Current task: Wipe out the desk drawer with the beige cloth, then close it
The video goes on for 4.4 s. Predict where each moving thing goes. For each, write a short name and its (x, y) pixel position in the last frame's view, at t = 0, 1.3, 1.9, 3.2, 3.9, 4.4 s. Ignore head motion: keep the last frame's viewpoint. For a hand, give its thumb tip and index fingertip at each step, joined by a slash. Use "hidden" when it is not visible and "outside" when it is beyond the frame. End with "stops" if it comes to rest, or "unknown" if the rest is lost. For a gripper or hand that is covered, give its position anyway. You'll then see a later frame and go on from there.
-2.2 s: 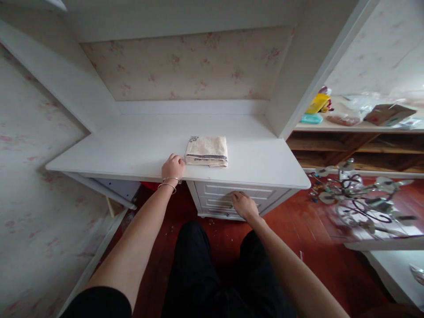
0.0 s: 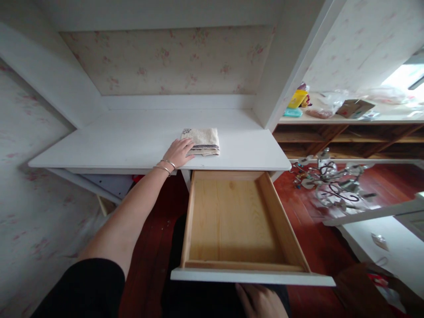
beige cloth with dark trim: (201, 141) (201, 163) (215, 197) (255, 235) (216, 214) (224, 193)
left hand: (194, 155)/(195, 144) (202, 173)/(213, 164) (214, 209)/(220, 193) (261, 252)/(270, 245) (212, 227)/(225, 216) (224, 205)/(234, 194)

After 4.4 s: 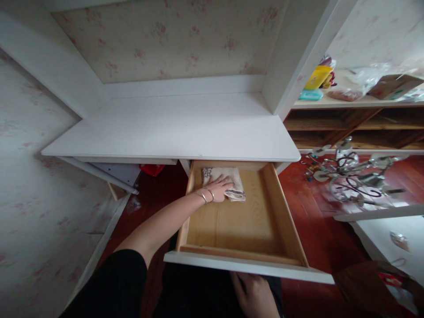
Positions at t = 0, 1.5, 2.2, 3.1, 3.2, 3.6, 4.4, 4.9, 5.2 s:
beige cloth with dark trim: (223, 184) (214, 222) (219, 185) (252, 210) (252, 220) (221, 220) (224, 185) (248, 187) (253, 217)
left hand: (223, 197)/(234, 185) (212, 234)/(224, 231) (217, 198)/(229, 185) (251, 225)/(267, 216) (252, 233)/(267, 227) (216, 227)/(230, 226) (215, 199)/(234, 187) (243, 201)/(262, 193) (253, 226)/(268, 226)

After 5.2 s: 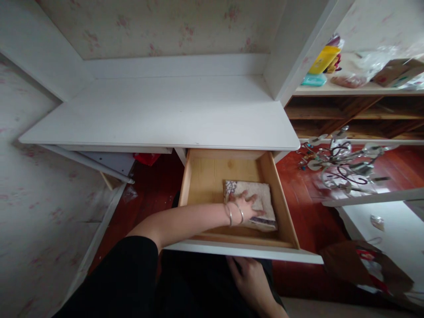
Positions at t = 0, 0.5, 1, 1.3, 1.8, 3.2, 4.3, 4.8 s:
beige cloth with dark trim: (250, 205) (227, 211) (218, 187) (213, 173) (235, 175) (212, 206) (212, 174) (201, 175)
left hand: (250, 214)/(264, 214) (218, 224)/(237, 221) unknown

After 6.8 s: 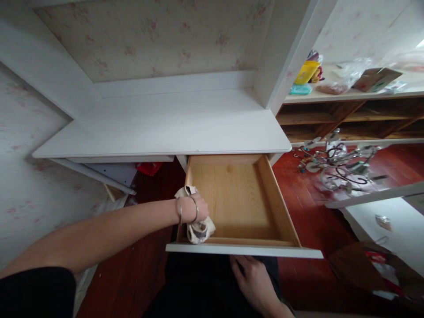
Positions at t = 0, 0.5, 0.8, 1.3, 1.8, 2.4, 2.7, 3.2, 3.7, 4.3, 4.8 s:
beige cloth with dark trim: (196, 216) (198, 177) (211, 193) (202, 181) (232, 168) (262, 188) (271, 229) (206, 230) (199, 201) (192, 173) (185, 218)
left hand: (201, 221)/(198, 223) (197, 180)/(200, 181) (205, 196)/(212, 191) (203, 180)/(203, 177) (241, 168)/(241, 163) (266, 196)/(268, 192) (256, 239)/(265, 237) (194, 233)/(199, 235) unknown

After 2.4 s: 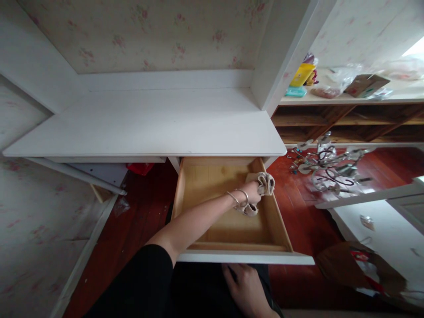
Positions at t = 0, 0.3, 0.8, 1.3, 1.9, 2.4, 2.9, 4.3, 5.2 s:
beige cloth with dark trim: (256, 192) (264, 236) (198, 238) (191, 207) (184, 176) (175, 225) (213, 250) (262, 177) (282, 261)
left hand: (260, 201)/(262, 197) (249, 246)/(259, 244) (185, 241)/(190, 243) unknown

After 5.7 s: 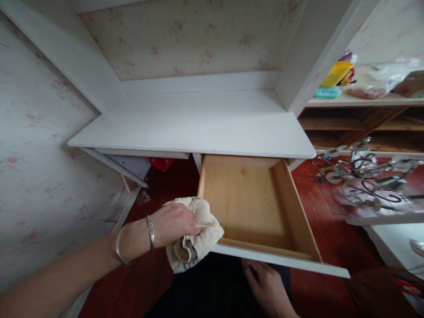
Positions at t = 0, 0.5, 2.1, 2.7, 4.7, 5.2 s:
beige cloth with dark trim: (194, 233) (202, 169) (280, 204) (182, 199) hidden (257, 178)
wooden desk drawer with white front: (250, 209) (250, 207) (248, 184) (247, 178) (241, 168) (241, 168)
left hand: (194, 229)/(194, 231) (202, 170)/(210, 168) (288, 215)/(297, 204) (180, 200)/(176, 189) unknown
right hand: (246, 264)/(240, 265) (247, 262)/(239, 262) (251, 202)/(251, 195) (242, 195)/(237, 193) (292, 131)/(300, 133) (291, 131)/(300, 132)

